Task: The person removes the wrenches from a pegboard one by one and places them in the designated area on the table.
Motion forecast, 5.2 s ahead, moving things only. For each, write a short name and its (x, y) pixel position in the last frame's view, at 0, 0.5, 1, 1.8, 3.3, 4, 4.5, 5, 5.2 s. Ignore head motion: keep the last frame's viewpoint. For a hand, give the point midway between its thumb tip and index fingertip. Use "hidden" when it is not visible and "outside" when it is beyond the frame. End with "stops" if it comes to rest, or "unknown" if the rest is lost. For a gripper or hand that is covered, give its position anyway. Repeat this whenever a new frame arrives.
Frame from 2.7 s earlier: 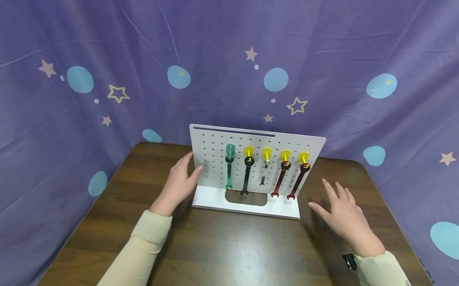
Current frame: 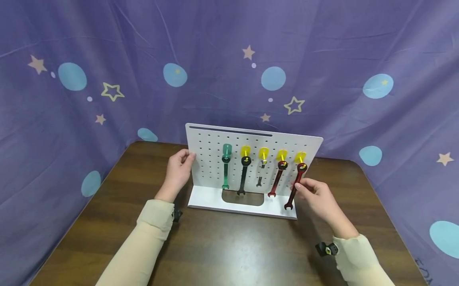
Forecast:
red combination wrench: (296, 186) (297, 190) (298, 192) (298, 196) (302, 197) (311, 204) (313, 210) (315, 216) (315, 221)
right hand: (289, 185) (290, 188) (290, 188) (291, 190) (295, 191) (303, 197) (306, 203) (307, 208) (306, 211)

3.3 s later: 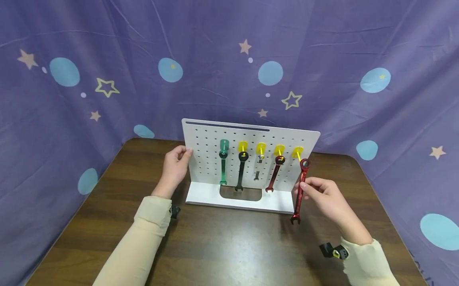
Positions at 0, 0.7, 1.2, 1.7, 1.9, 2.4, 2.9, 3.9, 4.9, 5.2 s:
red combination wrench: (300, 191) (308, 198) (310, 205) (312, 210) (312, 215) (312, 220) (311, 224) (310, 227) stops
right hand: (293, 186) (300, 192) (303, 198) (304, 203) (304, 205) (302, 211) (302, 215) (301, 218) stops

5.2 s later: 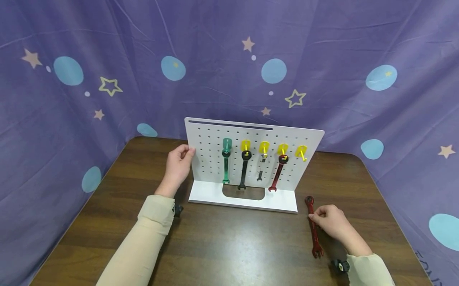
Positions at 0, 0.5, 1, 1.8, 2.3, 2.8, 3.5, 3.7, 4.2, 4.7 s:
right hand: (307, 218) (307, 219) (307, 213) (298, 195) (290, 190) (281, 183) (271, 174) (271, 175) (272, 177) (272, 181)

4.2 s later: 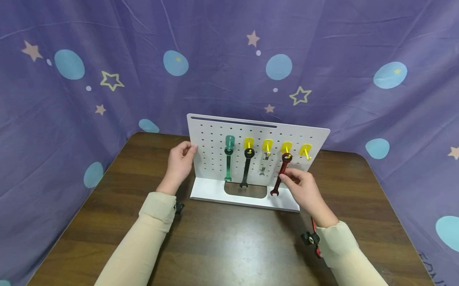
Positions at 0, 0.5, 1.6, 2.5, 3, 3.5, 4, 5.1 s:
red combination wrench: (281, 175) (281, 180) (282, 184) (287, 188) (294, 194) (299, 200) (302, 204) (318, 217)
right hand: (274, 175) (275, 179) (276, 182) (281, 187) (288, 193) (292, 198) (296, 200) (310, 209)

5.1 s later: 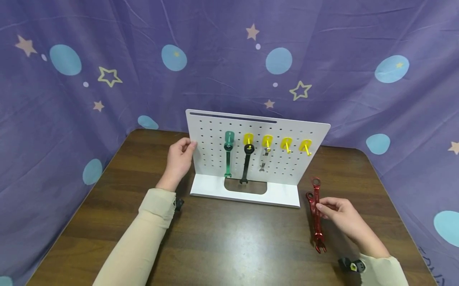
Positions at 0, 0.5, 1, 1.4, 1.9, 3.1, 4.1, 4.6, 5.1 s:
red combination wrench: (318, 213) (322, 215) (326, 220) (329, 223) (329, 224) (327, 228) stops
right hand: (310, 205) (314, 210) (318, 214) (321, 217) (321, 220) (322, 215) (318, 204) (314, 205) (313, 204)

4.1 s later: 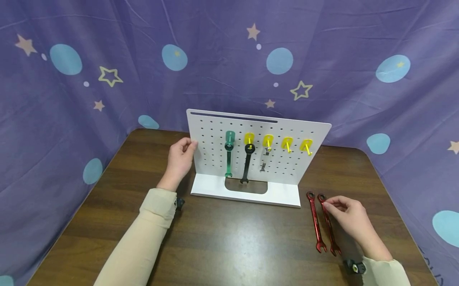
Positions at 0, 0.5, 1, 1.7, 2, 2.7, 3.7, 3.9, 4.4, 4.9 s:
right hand: (319, 204) (315, 204) (313, 204) (310, 202) (309, 201) (305, 199) (300, 197) (298, 197) (295, 196) (292, 193)

